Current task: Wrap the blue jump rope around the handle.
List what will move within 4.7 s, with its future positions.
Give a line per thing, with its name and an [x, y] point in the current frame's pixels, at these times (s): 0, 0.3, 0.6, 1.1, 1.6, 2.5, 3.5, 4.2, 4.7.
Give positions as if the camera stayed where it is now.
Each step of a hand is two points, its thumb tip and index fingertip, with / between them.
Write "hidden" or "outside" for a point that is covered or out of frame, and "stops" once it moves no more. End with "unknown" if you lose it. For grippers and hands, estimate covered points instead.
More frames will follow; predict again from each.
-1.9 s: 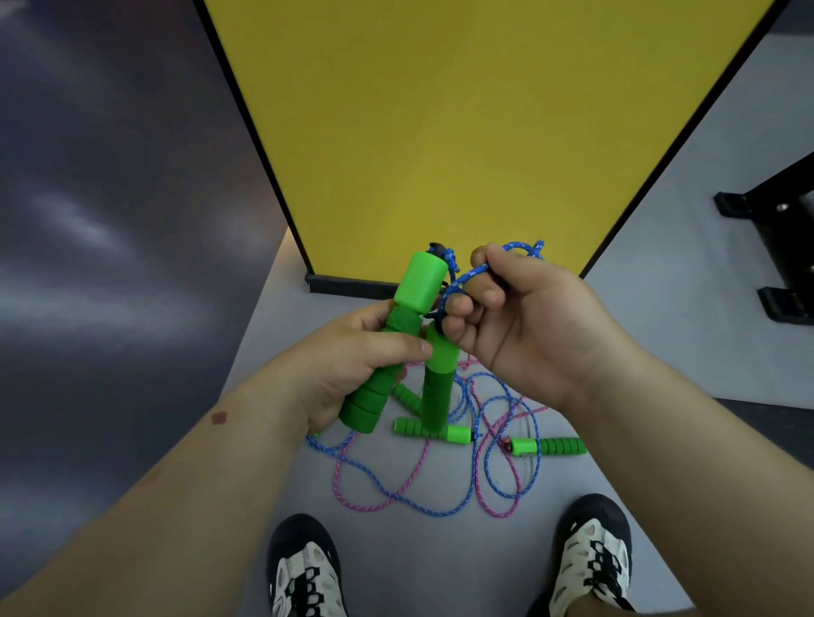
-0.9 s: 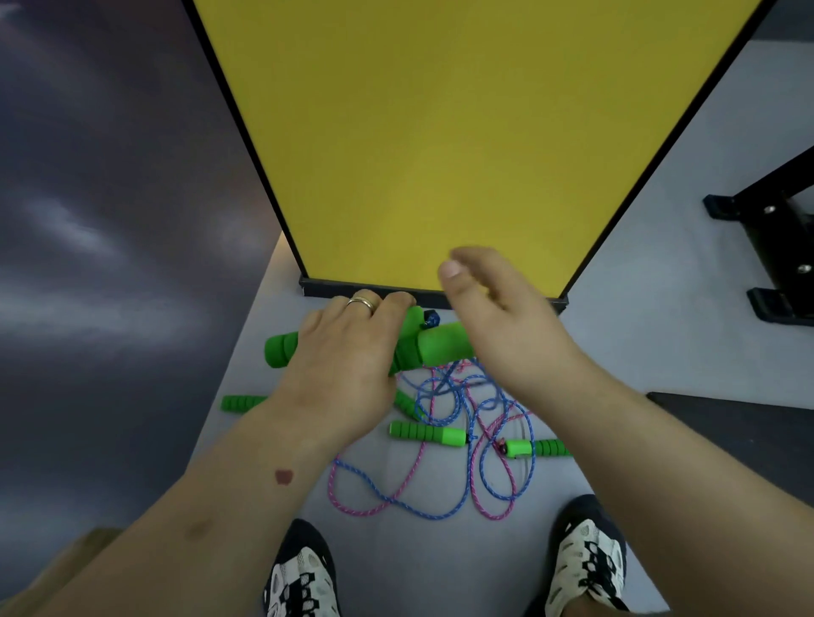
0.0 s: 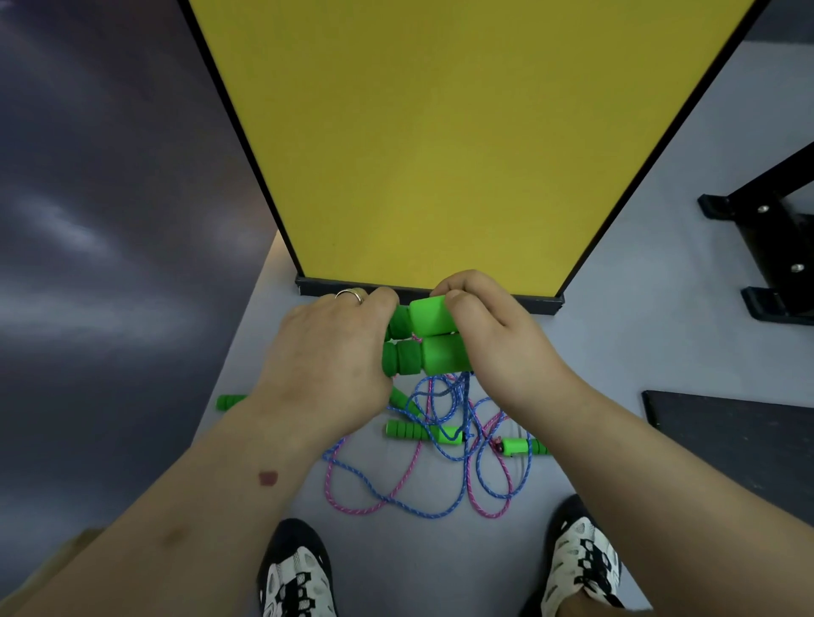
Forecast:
blue jump rope with green handles: [420, 337] [414, 323] [403, 318] [399, 337] [426, 350] [387, 312] [429, 324] [395, 309] [426, 331]
left hand: [378, 361]/[388, 323] [369, 355]/[374, 314] [359, 346]/[364, 307] [350, 356]/[366, 319] [366, 363]/[384, 337] [332, 340]/[344, 302] [372, 344]/[380, 313] [329, 338]/[343, 307] [361, 348]/[384, 304]
right hand: [452, 290]/[433, 302] [459, 319]/[433, 336] [431, 349]/[446, 377] [422, 352]/[432, 347] [431, 285]/[446, 303] [436, 356]/[430, 361] [459, 324]/[455, 330] [430, 356]/[430, 373] [434, 286]/[417, 267]

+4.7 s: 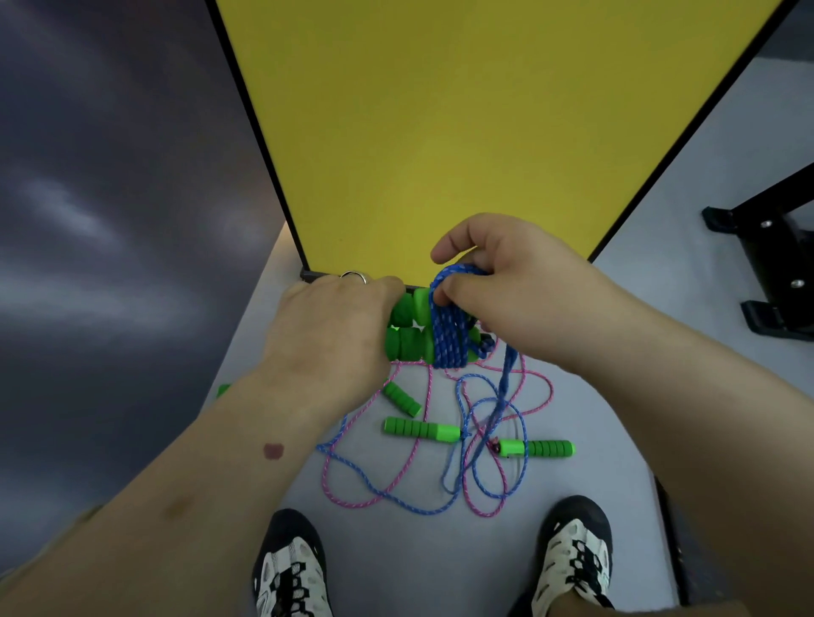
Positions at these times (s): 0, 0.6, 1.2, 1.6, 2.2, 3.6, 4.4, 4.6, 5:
blue jump rope with green handles: [436, 327] [436, 319] [413, 309] [424, 320] [460, 342] [452, 334] [451, 310] [435, 298] [407, 312]
left hand: [370, 341]/[394, 299] [380, 335]/[383, 312] [372, 332]/[367, 303] [392, 343]/[390, 301] [392, 349]/[401, 317] [387, 346]/[402, 314] [398, 345]/[396, 312] [385, 334]/[382, 287] [392, 341]/[386, 318]
right hand: [447, 282]/[431, 264] [474, 327]/[459, 336] [419, 366]/[454, 389] [424, 321]/[461, 345] [435, 275]/[455, 284] [440, 272]/[469, 300] [459, 360]/[461, 378] [413, 345]/[412, 391] [394, 338]/[440, 360]

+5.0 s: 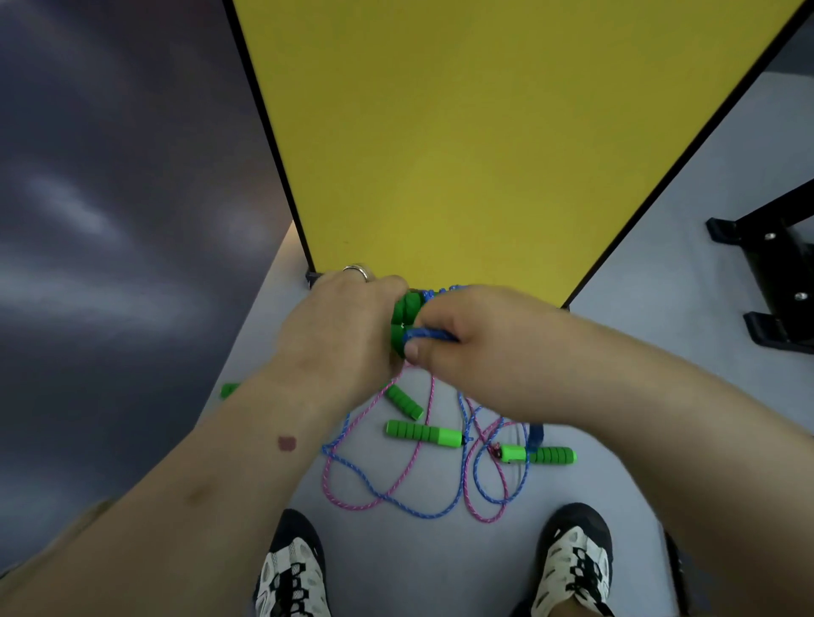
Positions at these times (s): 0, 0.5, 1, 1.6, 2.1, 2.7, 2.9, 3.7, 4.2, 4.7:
blue jump rope with green handles: [417, 315] [477, 349] [381, 216] [366, 207] [349, 214] [383, 223] [391, 238] [421, 246] [409, 272] [412, 283]
left hand: [400, 344]/[395, 320] [433, 376]/[453, 225] [427, 234]/[411, 239] [434, 239]/[393, 232] [424, 234]/[368, 236] [424, 254]/[397, 236] [435, 275]/[414, 240] [392, 234]/[415, 236] [413, 248]/[408, 225] [444, 289]/[442, 252]
right hand: [406, 340]/[451, 363] [441, 292]/[457, 300] [430, 332]/[420, 329] [411, 335]/[424, 297] [401, 333]/[413, 299] [421, 313]/[419, 298] [432, 291]/[428, 286] [450, 306]/[438, 293] [437, 344]/[417, 299] [435, 265]/[428, 250]

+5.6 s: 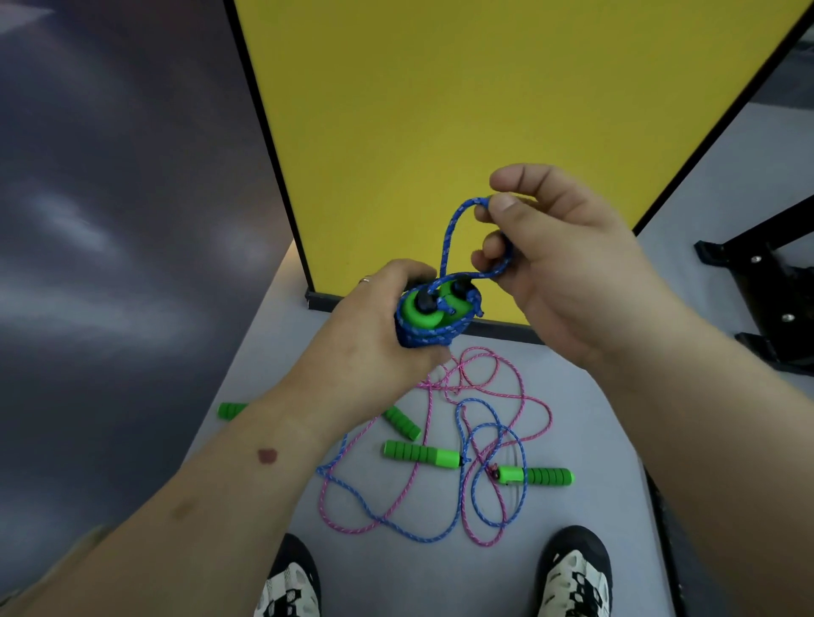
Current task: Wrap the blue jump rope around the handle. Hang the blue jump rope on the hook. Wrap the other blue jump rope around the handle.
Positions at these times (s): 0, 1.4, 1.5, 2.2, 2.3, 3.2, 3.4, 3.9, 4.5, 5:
blue jump rope with green handles: [436, 315] outside hidden hidden hidden hidden hidden hidden hidden hidden

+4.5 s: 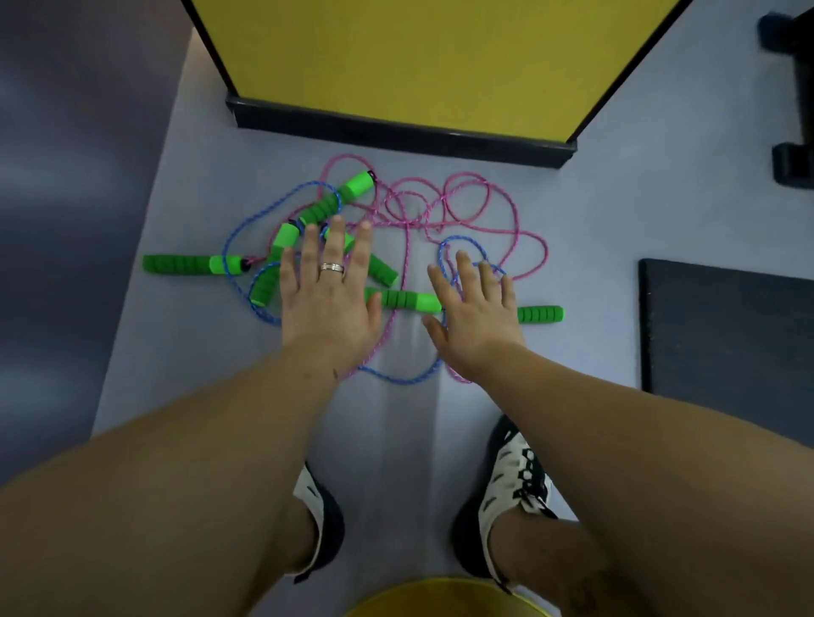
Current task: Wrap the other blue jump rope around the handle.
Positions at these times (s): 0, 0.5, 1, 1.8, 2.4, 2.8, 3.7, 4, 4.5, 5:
blue jump rope with green handles: [407, 302] [395, 293] [359, 214] [358, 82] [350, 120] [345, 122] [344, 109] stops
left hand: [378, 291]/[358, 220] [359, 284]/[349, 219] [338, 236]/[329, 180] [401, 138]/[397, 167] [409, 164]/[405, 182] [406, 164]/[405, 180] [405, 157]/[404, 176] [409, 159]/[408, 173] stops
right hand: [428, 313]/[437, 264] [428, 325]/[413, 317] [375, 226]/[361, 194] [418, 95]/[392, 94] [488, 61]/[469, 57] [435, 91]/[417, 83] [447, 83]/[426, 82] [509, 39]/[488, 52] [420, 108]/[408, 121] [433, 89]/[423, 94]

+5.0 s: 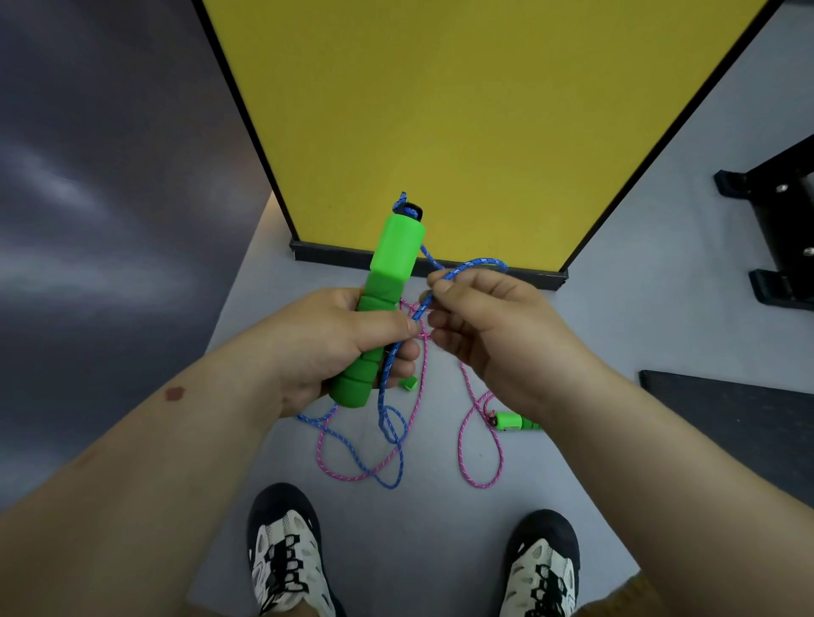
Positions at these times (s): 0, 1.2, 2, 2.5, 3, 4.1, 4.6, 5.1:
left hand: [419, 329]/[419, 332] [420, 330]/[419, 335] [419, 332]/[420, 335] [419, 328]/[419, 332] [419, 329]/[419, 333] [421, 331]/[419, 333] [418, 329]/[419, 328] [420, 346]/[419, 334]
right hand: [435, 286]/[429, 289] [466, 265]/[461, 267] [473, 260]/[468, 258] [432, 293]/[426, 291] [454, 267]/[448, 275] [450, 274]/[447, 280] [431, 288]/[424, 298] [480, 253]/[474, 264]

